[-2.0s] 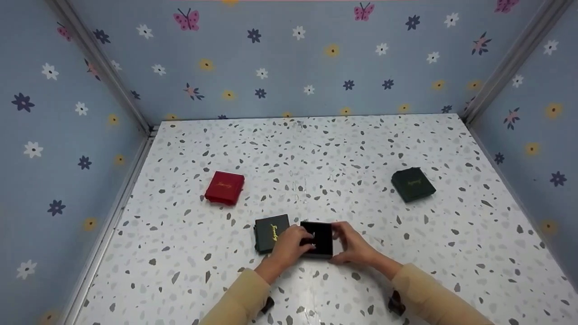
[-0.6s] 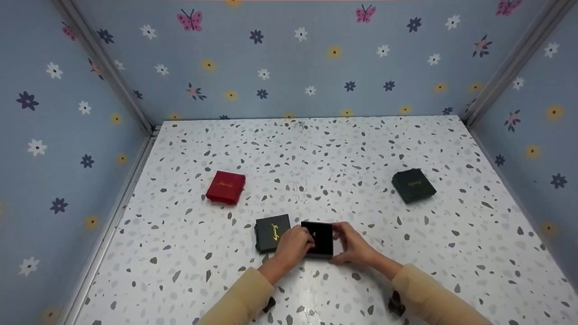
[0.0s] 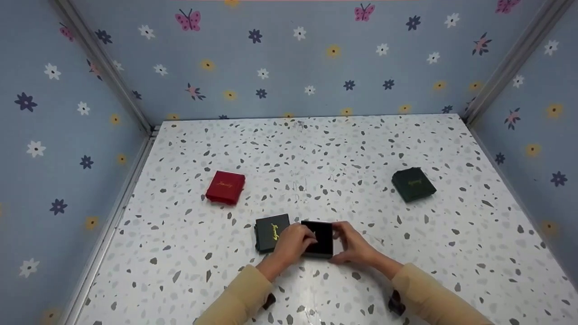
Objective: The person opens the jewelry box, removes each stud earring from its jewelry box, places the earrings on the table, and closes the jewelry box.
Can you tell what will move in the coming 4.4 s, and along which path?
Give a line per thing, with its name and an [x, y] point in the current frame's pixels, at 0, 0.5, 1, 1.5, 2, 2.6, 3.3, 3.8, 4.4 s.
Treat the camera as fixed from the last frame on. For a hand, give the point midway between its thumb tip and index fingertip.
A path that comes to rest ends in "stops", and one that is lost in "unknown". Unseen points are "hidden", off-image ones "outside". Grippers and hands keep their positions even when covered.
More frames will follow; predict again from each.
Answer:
small stud earring: [316, 241] [317, 227] [313, 211] [303, 198] [301, 191] hidden hidden hidden hidden
left hand: [310, 235] [310, 221] [306, 204] [298, 191] [294, 186] [288, 185] [287, 184] [289, 183] [298, 189]

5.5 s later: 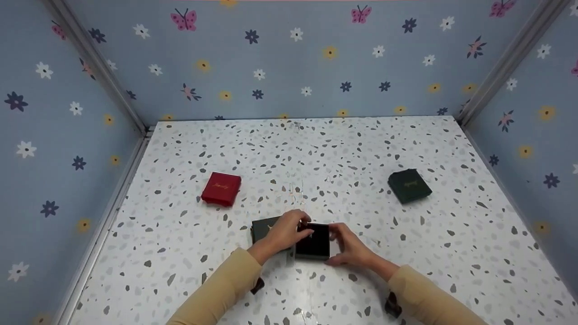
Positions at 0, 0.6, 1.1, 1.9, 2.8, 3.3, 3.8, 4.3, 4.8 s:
small stud earring: [311, 236] [311, 236] [311, 236] [310, 236] [311, 235] [311, 234] [312, 229] [304, 220] [295, 211]
left hand: [305, 223] [304, 231] [304, 231] [304, 230] [304, 228] [305, 227] [304, 223] [297, 215] [289, 206]

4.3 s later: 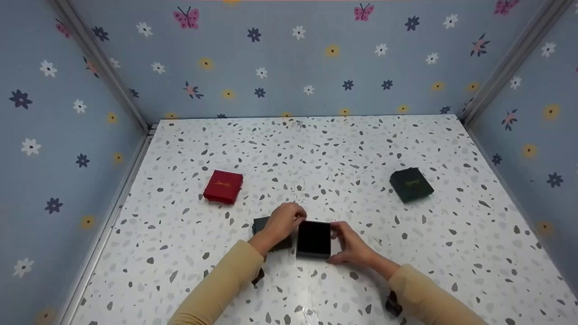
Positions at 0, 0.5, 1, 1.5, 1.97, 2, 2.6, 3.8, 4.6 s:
small stud earring: [305, 218] [297, 210] [292, 203] hidden hidden hidden hidden hidden hidden
left hand: [299, 213] [290, 204] [285, 198] [284, 195] [285, 197] [285, 197] [285, 196] [281, 201] [279, 212]

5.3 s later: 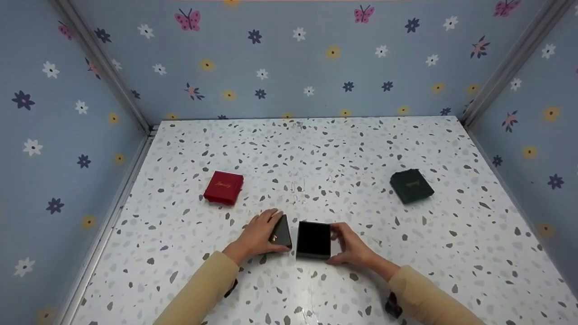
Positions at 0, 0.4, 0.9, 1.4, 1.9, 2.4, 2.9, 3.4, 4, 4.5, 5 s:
dark green jewelry box lid with gold lettering: [275, 234] [274, 233] [274, 232] [277, 227] [286, 228] [297, 231] [307, 234] [314, 237] [317, 239] stops
left hand: [279, 225] [278, 228] [278, 226] [279, 221] [288, 222] [299, 225] [309, 227] [316, 231] [321, 234] stops

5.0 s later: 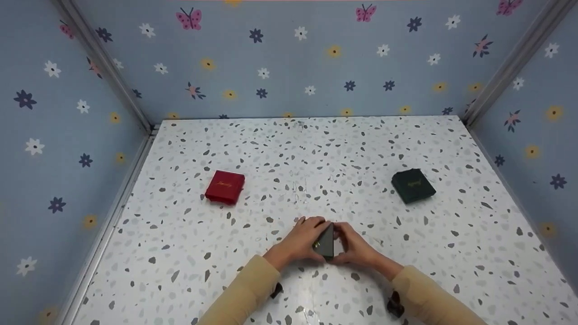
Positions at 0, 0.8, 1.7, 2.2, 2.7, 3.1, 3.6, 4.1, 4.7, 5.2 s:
left hand: [321, 236] [320, 236] [312, 228] [296, 210] [277, 193] [262, 187] [244, 181] [234, 177] [227, 179] [223, 180]
right hand: [323, 238] [326, 238] [323, 229] [311, 231] [306, 238] [305, 239] [307, 238] stops

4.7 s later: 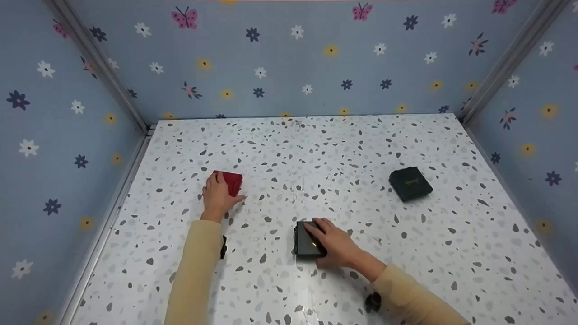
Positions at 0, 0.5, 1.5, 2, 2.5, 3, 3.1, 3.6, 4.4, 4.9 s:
dark green jewelry box lid with gold lettering: [312, 238] [316, 235] [330, 222] [340, 215] [351, 210] [365, 209] [367, 209] [380, 212] [402, 218] [415, 219]
dark green jewelry box base with black lining: [312, 251] [315, 249] [328, 236] [335, 228] [345, 221] [358, 220] [361, 220] [374, 223] [396, 227] [408, 228]
red jewelry box with gold lettering: [223, 187] [224, 186] [225, 186] [235, 183] [247, 185] [260, 193] [263, 195] [280, 206] [304, 224] [312, 234]
left hand: [225, 179] [221, 180] [219, 181] [229, 179] [240, 181] [253, 190] [257, 192] [274, 202] [297, 220] [306, 229]
right hand: [305, 238] [308, 235] [323, 223] [332, 215] [342, 209] [358, 207] [360, 207] [374, 211] [397, 215] [411, 217]

